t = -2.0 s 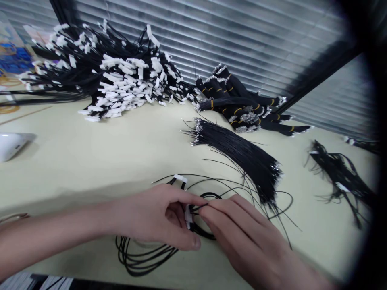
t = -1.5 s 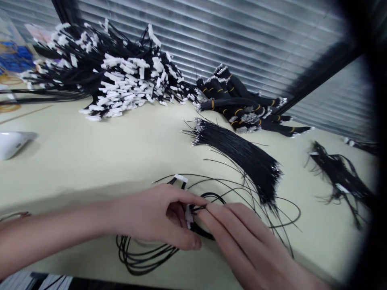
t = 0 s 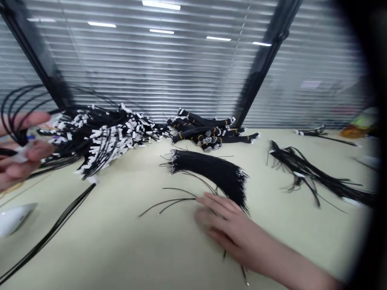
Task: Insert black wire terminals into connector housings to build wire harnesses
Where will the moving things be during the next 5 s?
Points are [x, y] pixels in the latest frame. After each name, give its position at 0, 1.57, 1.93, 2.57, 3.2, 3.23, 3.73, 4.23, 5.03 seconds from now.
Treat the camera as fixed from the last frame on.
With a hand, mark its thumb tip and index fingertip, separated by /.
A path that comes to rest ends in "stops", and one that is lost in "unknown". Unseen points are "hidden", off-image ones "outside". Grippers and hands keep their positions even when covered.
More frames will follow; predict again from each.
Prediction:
black wire harness with white connectors: hidden [72, 235] [142, 225] [140, 234] [139, 238] [139, 238] [139, 239] [141, 243] [141, 245]
single black wire with metal terminals: hidden [219, 195] [210, 226] [195, 212] [186, 209] stops
right hand: [217, 224]/[199, 210] [182, 167]/[180, 169] [155, 212]/[147, 215] [158, 222]/[155, 228] [166, 226]/[158, 225] [166, 226]/[158, 226] [164, 235]/[155, 226] [161, 236]/[152, 233] [159, 235]/[152, 235]

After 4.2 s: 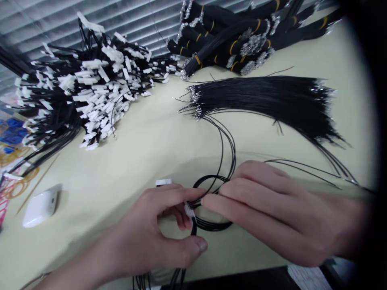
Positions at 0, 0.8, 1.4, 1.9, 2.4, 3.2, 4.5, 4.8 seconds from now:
single black wire with metal terminals: [275, 160] [271, 159] [270, 163] [269, 164] [267, 159] [250, 142] [245, 133] [247, 132]
single black wire with metal terminals: hidden hidden [339, 182] [339, 182] [339, 182] [297, 179] [303, 181] [280, 179]
left hand: [198, 239]/[194, 226] [197, 238]/[198, 225] [198, 237]/[196, 225] [198, 238]/[199, 224] [200, 237]/[210, 195] [200, 234]/[208, 192] [201, 235]/[203, 220] [200, 238]/[209, 205]
right hand: [232, 212]/[207, 203] [228, 211]/[207, 205] [229, 211]/[214, 215] [224, 214]/[206, 212] [229, 243]/[206, 251] [227, 206]/[214, 212] [210, 221]/[200, 211] [234, 161]/[220, 163]

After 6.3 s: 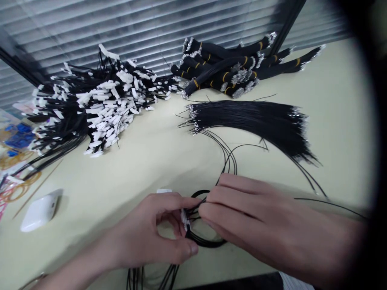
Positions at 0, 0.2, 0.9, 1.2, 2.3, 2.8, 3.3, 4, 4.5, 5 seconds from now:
single black wire with metal terminals: [299, 199] [296, 199] [290, 199] [286, 197] [283, 194] [297, 214] [296, 215] hidden hidden hidden
single black wire with metal terminals: hidden hidden hidden hidden hidden hidden [286, 140] [313, 208] [305, 205] [298, 210]
left hand: [194, 246]/[201, 218] [195, 248]/[198, 230] [192, 249]/[204, 212] [189, 247]/[205, 223] [191, 248]/[197, 233] [198, 246]/[204, 208] [196, 247]/[205, 209] [196, 247]/[207, 226] [196, 247]/[207, 209] [194, 246]/[208, 214]
right hand: [222, 221]/[215, 231] [224, 218]/[216, 232] [219, 226]/[209, 234] [219, 222]/[200, 222] [202, 229]/[199, 232] unknown

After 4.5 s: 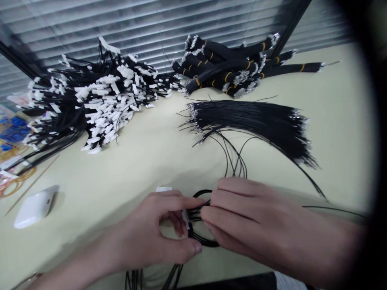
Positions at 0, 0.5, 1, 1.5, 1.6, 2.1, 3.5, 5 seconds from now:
black wire harness with white connectors: [187, 221] [187, 221] [186, 220] [119, 200] [89, 176] [115, 162] [122, 196] [173, 204]
single black wire with metal terminals: [305, 206] [299, 210] [292, 193] hidden hidden hidden hidden hidden
right hand: [220, 224]/[212, 231] [216, 225]/[213, 235] [221, 239]/[198, 231] unknown

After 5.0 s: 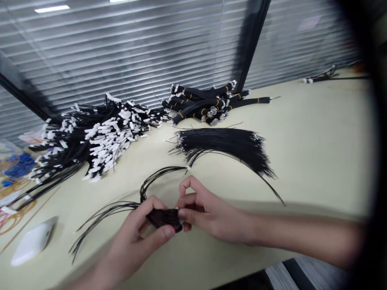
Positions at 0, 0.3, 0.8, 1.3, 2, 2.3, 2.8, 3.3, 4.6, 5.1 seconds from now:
single black wire with metal terminals: [239, 160] [239, 160] [239, 160] [229, 165] [218, 178] [221, 179] [223, 181] [218, 183] [202, 187] [201, 187]
single black wire with metal terminals: hidden hidden hidden hidden hidden hidden hidden hidden [225, 165] [199, 172]
left hand: [175, 225]/[170, 223] [168, 216]/[168, 225] [167, 208]/[162, 221] [168, 204]/[163, 219] [170, 211]/[162, 221] [171, 212]/[162, 223] [173, 217]/[164, 227] [174, 218]/[168, 226] [178, 219]/[169, 226] [175, 214]/[170, 221]
right hand: [178, 211]/[185, 199] [176, 210]/[181, 203] [176, 208]/[186, 203] [192, 166]/[187, 167] [185, 206]/[183, 214] [190, 211]/[187, 219] [194, 214]/[194, 221] [190, 219]/[182, 213] [197, 162]/[196, 167] [188, 193]/[188, 196]

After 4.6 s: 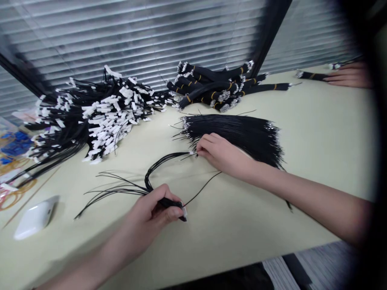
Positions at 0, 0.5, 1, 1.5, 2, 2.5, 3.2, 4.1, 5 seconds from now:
single black wire with metal terminals: [216, 174] [216, 174] hidden hidden hidden [238, 164] [238, 164] [236, 163] [234, 162]
single black wire with metal terminals: [236, 153] [213, 158] [227, 155] [236, 155] [233, 156] [221, 150] [222, 151] [218, 152] [214, 151]
right hand: [205, 149]/[202, 155] [199, 180]/[199, 183] [204, 186]/[194, 192] [207, 191]/[197, 195] [203, 203]/[191, 201] [188, 198]/[191, 203] [190, 197]/[195, 203] [188, 201]/[189, 204] [184, 203]/[185, 207]

